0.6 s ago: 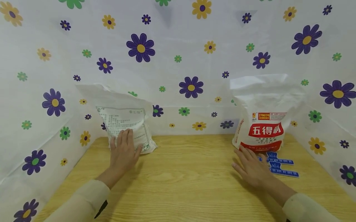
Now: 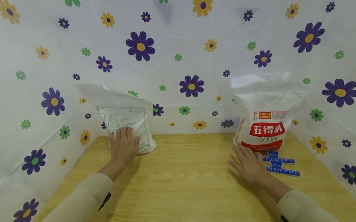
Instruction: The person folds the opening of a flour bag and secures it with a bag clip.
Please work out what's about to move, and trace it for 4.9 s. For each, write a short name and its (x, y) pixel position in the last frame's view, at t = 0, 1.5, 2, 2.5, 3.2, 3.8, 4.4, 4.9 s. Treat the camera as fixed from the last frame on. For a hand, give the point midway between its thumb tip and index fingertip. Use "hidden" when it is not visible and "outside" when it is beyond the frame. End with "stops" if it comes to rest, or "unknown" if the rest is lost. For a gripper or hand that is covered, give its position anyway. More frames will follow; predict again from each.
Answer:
white flour bag with green print: (124, 121) (124, 123) (124, 124) (125, 125) (127, 127) (129, 128) (132, 130) (135, 131)
left hand: (132, 131) (128, 131) (128, 132) (131, 135) (134, 136) (138, 137) (142, 139) (146, 140)

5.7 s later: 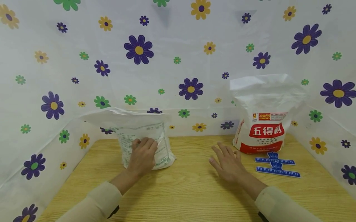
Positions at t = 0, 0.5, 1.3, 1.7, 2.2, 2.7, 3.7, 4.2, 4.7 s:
white flour bag with green print: (141, 136) (144, 137) (151, 138) (155, 139) (160, 140) (168, 141) (185, 140) stops
left hand: (151, 145) (154, 146) (161, 148) (165, 149) (171, 150) (178, 151) (194, 148) (180, 150) (164, 149)
right hand: (203, 150) (199, 151) (195, 151) (193, 151) (189, 152) (186, 153) (200, 156) stops

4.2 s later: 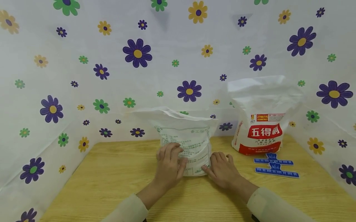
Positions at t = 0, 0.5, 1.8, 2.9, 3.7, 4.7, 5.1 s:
left hand: (179, 151) (163, 151) (168, 157) (166, 140) (169, 116) (170, 109) (171, 110)
right hand: (199, 159) (199, 159) (201, 160) (213, 127) (206, 118) (205, 123) (203, 117)

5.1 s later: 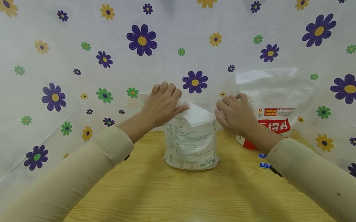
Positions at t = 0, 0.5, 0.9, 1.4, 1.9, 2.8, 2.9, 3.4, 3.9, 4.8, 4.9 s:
blue bag clip: (265, 166) (265, 166) (265, 166) (265, 166) (265, 166) (265, 166) (265, 166) (265, 166) (276, 170) (260, 168) (258, 166)
left hand: (176, 103) (182, 104) (179, 105) (179, 101) (185, 103) (180, 101) (182, 101) (195, 102) (195, 106) (189, 107) (188, 106)
right hand: (209, 111) (196, 112) (197, 116) (201, 114) (212, 116) (244, 131) (247, 135) (258, 155) (260, 157) (250, 158) (248, 153)

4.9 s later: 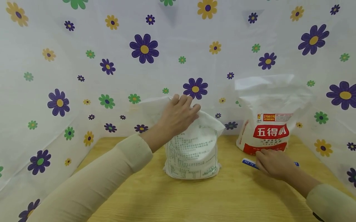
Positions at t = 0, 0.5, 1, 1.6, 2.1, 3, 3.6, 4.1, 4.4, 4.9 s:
blue bag clip: (256, 166) (243, 140) (234, 128) (231, 128) (225, 125) (221, 125) (209, 122) (197, 118) (192, 116) (194, 113)
left hand: (189, 112) (187, 114) (187, 112) (186, 113) (186, 113) (184, 114) (178, 108) (179, 110) (178, 112) (182, 109)
right hand: (248, 157) (238, 133) (230, 118) (225, 116) (218, 114) (215, 115) (204, 110) (194, 107) (190, 104) (191, 103)

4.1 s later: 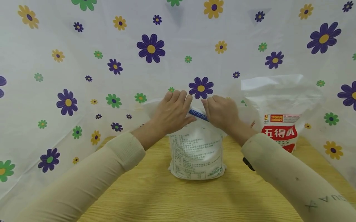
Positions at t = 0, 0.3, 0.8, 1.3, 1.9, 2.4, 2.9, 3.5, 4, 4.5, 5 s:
blue bag clip: (204, 117) (199, 115) (200, 112) (202, 109) stops
left hand: (185, 109) (185, 111) (188, 108) (180, 112) (170, 115) (167, 121) (165, 131) (173, 142) (176, 146) stops
right hand: (201, 106) (196, 104) (197, 102) (202, 105) (216, 110) (218, 118) (218, 129) (213, 143) (208, 150) stops

